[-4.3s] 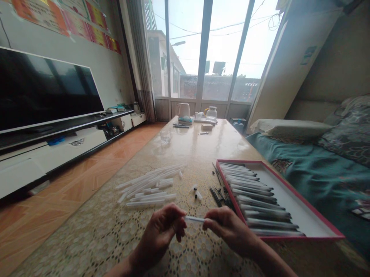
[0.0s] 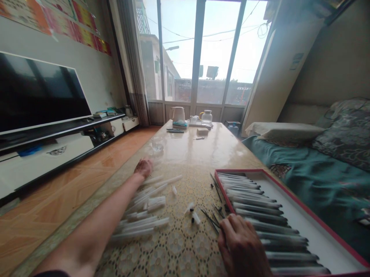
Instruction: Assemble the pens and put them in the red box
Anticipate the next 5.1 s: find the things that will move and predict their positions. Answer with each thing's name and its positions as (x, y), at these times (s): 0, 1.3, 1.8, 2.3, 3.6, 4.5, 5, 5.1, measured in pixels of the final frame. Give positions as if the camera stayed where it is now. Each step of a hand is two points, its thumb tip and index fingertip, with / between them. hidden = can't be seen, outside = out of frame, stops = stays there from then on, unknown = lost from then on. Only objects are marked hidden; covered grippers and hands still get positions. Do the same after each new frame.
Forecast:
translucent white pen barrel: hidden (151, 237) (175, 249) (159, 242) (151, 242) stops
thin black ink refill: (212, 221) (198, 248) hidden hidden hidden hidden hidden hidden
bunch of black refills and pen tips: (219, 215) (219, 215) (219, 215) (219, 215) (219, 215) (219, 215) (214, 228) (209, 224)
left hand: (159, 161)/(157, 156) (151, 227)/(155, 232) (178, 246)/(183, 247) (161, 236)/(168, 239) (158, 236)/(163, 241) (162, 237)/(165, 240) stops
right hand: (225, 232)/(221, 233) (217, 258)/(216, 269) (212, 256)/(204, 250) (214, 233)/(198, 219) (202, 250)/(181, 233) outside (234, 266)/(218, 260) (229, 255)/(215, 255)

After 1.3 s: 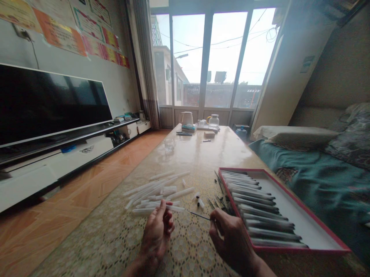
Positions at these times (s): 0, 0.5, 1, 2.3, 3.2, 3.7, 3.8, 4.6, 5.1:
translucent white pen barrel: (168, 207) (185, 215) (173, 212) (168, 211) (170, 211) (169, 211) (169, 212) (167, 210) (166, 209)
bunch of black refills and pen tips: (221, 205) (221, 205) (221, 205) (221, 205) (221, 205) (215, 209) (211, 205) (210, 201) (210, 201)
left hand: (168, 200)/(171, 205) (187, 212)/(191, 215) (175, 208)/(179, 210) (173, 208)/(176, 211) (176, 208)/(178, 210) (176, 208)/(178, 211) (176, 208)/(177, 211) (174, 205)/(176, 209) (172, 205)/(174, 208)
right hand: (214, 223)/(213, 229) (210, 221)/(205, 218) (214, 213)/(202, 202) (205, 222)/(189, 209) (262, 272)/(252, 271) (228, 235)/(217, 232) (225, 226)/(215, 227) (200, 257)/(194, 248) (207, 230)/(201, 235)

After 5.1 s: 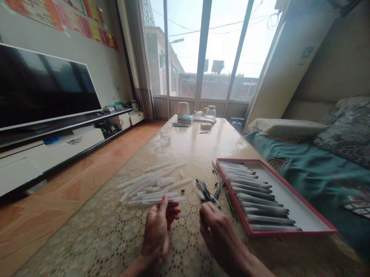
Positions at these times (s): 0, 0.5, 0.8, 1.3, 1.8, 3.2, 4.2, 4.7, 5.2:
translucent white pen barrel: (164, 201) (171, 203) (176, 205) (179, 206) (181, 209) stops
small black pen tip: hidden (203, 203) (199, 208) (202, 209) (203, 212) (204, 214) (204, 212) stops
left hand: (170, 196)/(172, 200) (177, 200)/(180, 201) (181, 201)/(183, 204) (184, 203)/(187, 206) (186, 204)/(189, 208) stops
right hand: (207, 220)/(200, 225) (205, 204)/(206, 206) (200, 209)/(202, 210) (200, 211)/(202, 213) (205, 213)/(206, 219) (204, 214)/(206, 228) (203, 216)/(203, 214) (206, 215)/(208, 225) (210, 211)/(205, 219)

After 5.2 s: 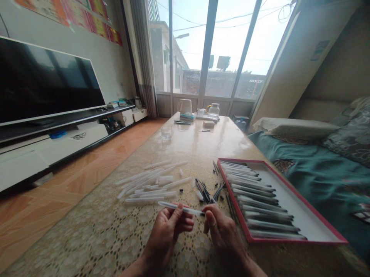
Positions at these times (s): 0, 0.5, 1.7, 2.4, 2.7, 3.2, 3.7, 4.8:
translucent white pen barrel: (180, 209) (181, 210) (179, 211) (180, 212) (180, 213) (181, 213) (189, 210) (213, 196)
left hand: (186, 204)/(188, 209) (188, 208)/(190, 212) (186, 207)/(187, 211) (186, 208)/(188, 212) (186, 207)/(189, 212) (185, 208)/(188, 213) (186, 207)/(186, 208) (194, 186)/(202, 187)
right hand: (208, 214)/(203, 222) (206, 217)/(206, 232) (203, 222)/(201, 221) (205, 220)/(205, 231) (204, 221)/(205, 234) (206, 219)/(205, 230) (212, 214)/(208, 224) (218, 206)/(214, 204)

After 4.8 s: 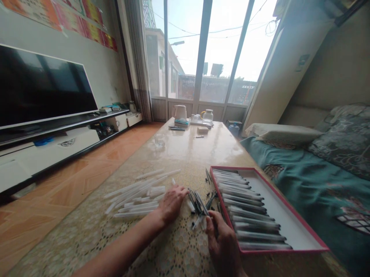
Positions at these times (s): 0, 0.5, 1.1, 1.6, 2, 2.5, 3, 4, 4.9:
translucent white pen barrel: (204, 209) (200, 216) (187, 227) (189, 228) (188, 229) (189, 233) (190, 229) hidden hidden
small white end cap: (187, 190) (177, 208) (170, 222) (172, 226) hidden hidden hidden hidden hidden
left hand: (186, 198)/(193, 198) (177, 208)/(178, 208) (174, 221)/(174, 221) (175, 227)/(175, 226) (177, 227)/(176, 230) (178, 234)/(179, 232) (178, 225)/(179, 209) (169, 212)/(169, 209) (155, 205)/(153, 204)
right hand: (209, 219)/(205, 217) (205, 226)/(201, 224) (197, 234)/(197, 239) (198, 236)/(196, 237) (196, 232)/(194, 233) (197, 236)/(199, 243) (199, 232)/(199, 238) (227, 170)/(230, 169) (185, 188)/(181, 186)

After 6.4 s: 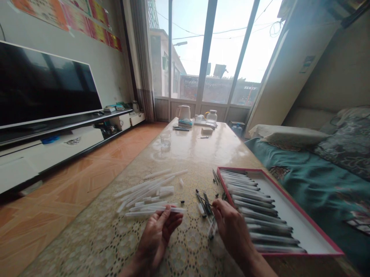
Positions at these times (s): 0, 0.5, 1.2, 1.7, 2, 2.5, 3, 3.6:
translucent white pen barrel: (166, 209) (163, 207) (174, 211) (175, 215) (178, 216) stops
thin black ink refill: (213, 212) (199, 214) hidden hidden hidden hidden hidden hidden
small black pen tip: hidden hidden (209, 234) (206, 228) (202, 224) stops
left hand: (172, 208)/(174, 208) (168, 207)/(169, 206) (175, 212)/(176, 211) (181, 214)/(182, 213) (185, 215)/(186, 216) (187, 217)/(188, 217) (188, 220)/(189, 219) (186, 217)/(188, 217)
right hand: (215, 207)/(213, 214) (214, 220)/(209, 224) (214, 223)/(214, 231) (211, 229)/(208, 233) (202, 225)/(205, 229) (201, 226)/(203, 228) (204, 220)/(203, 239) (202, 224)/(200, 229)

